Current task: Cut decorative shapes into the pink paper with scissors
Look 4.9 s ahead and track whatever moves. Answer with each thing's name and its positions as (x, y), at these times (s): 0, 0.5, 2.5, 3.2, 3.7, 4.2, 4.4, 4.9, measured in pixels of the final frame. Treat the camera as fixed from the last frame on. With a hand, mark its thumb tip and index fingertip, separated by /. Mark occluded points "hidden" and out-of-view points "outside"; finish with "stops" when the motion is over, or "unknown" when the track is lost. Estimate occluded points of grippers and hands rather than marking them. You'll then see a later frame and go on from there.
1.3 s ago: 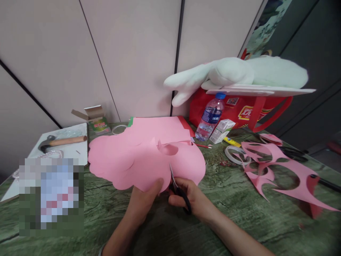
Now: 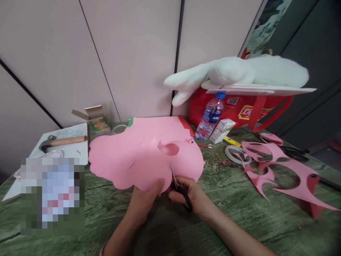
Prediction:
left hand: (163, 179)/(159, 182) (162, 178)/(158, 182) (159, 172)/(156, 177) (165, 181)/(163, 192) (167, 180)/(163, 191) (165, 179)/(162, 189) (167, 180)/(163, 189) (167, 181)/(163, 189)

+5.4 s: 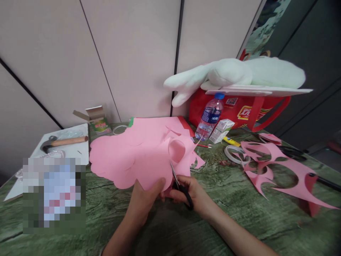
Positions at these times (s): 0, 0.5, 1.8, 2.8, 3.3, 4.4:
left hand: (166, 178)/(163, 185) (164, 176)/(159, 190) (164, 177)/(162, 177) (167, 179)/(161, 167) (166, 178)/(161, 169) (163, 175)/(163, 183)

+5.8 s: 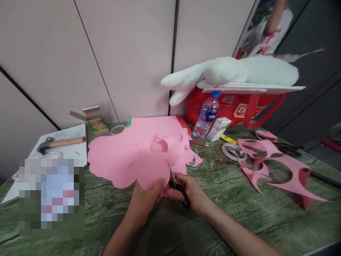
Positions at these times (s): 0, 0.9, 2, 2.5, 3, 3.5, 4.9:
left hand: (164, 179)/(160, 188) (164, 177)/(158, 196) (160, 171)/(162, 190) (164, 177)/(163, 196) (165, 178)/(160, 197) (164, 176)/(159, 197) (160, 175)/(153, 196)
right hand: (167, 194)/(164, 189) (165, 194)/(166, 191) (164, 193)/(168, 191) (168, 197)/(166, 196) (167, 199)/(163, 197) (166, 196)/(165, 195) (164, 192)/(168, 191)

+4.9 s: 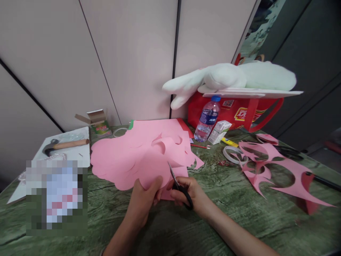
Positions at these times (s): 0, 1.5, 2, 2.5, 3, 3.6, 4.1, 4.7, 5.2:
left hand: (162, 176)/(156, 198) (166, 178)/(164, 199) (165, 178)/(163, 200) (165, 178)/(162, 199) (164, 177)/(160, 197) (163, 173)/(164, 197) (167, 179)/(159, 199) stops

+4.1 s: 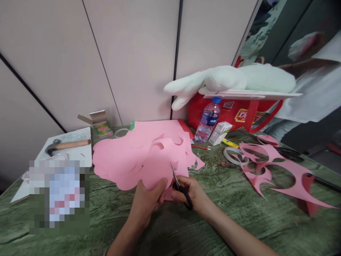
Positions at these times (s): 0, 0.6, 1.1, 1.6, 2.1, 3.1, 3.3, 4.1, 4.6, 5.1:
left hand: (168, 179)/(161, 199) (165, 177)/(160, 198) (166, 176)/(162, 198) (168, 180)/(162, 197) (168, 179)/(163, 195) (166, 176)/(158, 195) (166, 175)/(157, 196) (163, 173)/(160, 199) (166, 176)/(163, 196) (168, 179)/(164, 193)

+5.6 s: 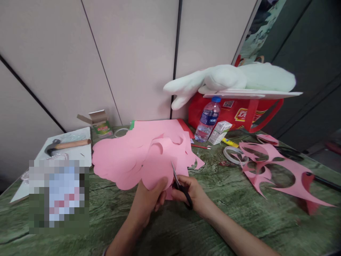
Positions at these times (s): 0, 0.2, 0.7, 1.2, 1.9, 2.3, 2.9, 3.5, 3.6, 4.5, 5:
left hand: (167, 177)/(165, 192) (167, 178)/(166, 191) (166, 176)/(162, 194) (164, 175)/(159, 196) (164, 173)/(159, 198) (168, 176)/(160, 191) (167, 178)/(161, 192) (168, 177)/(160, 189) (167, 176)/(159, 190) (166, 176)/(159, 187) (166, 176)/(158, 190)
right hand: (171, 195)/(167, 192) (170, 194)/(171, 192) (168, 191)/(172, 191) (168, 191)/(170, 190) (168, 191)/(171, 192) (168, 195)/(174, 191) (168, 197)/(173, 190) (168, 192)/(173, 191) stops

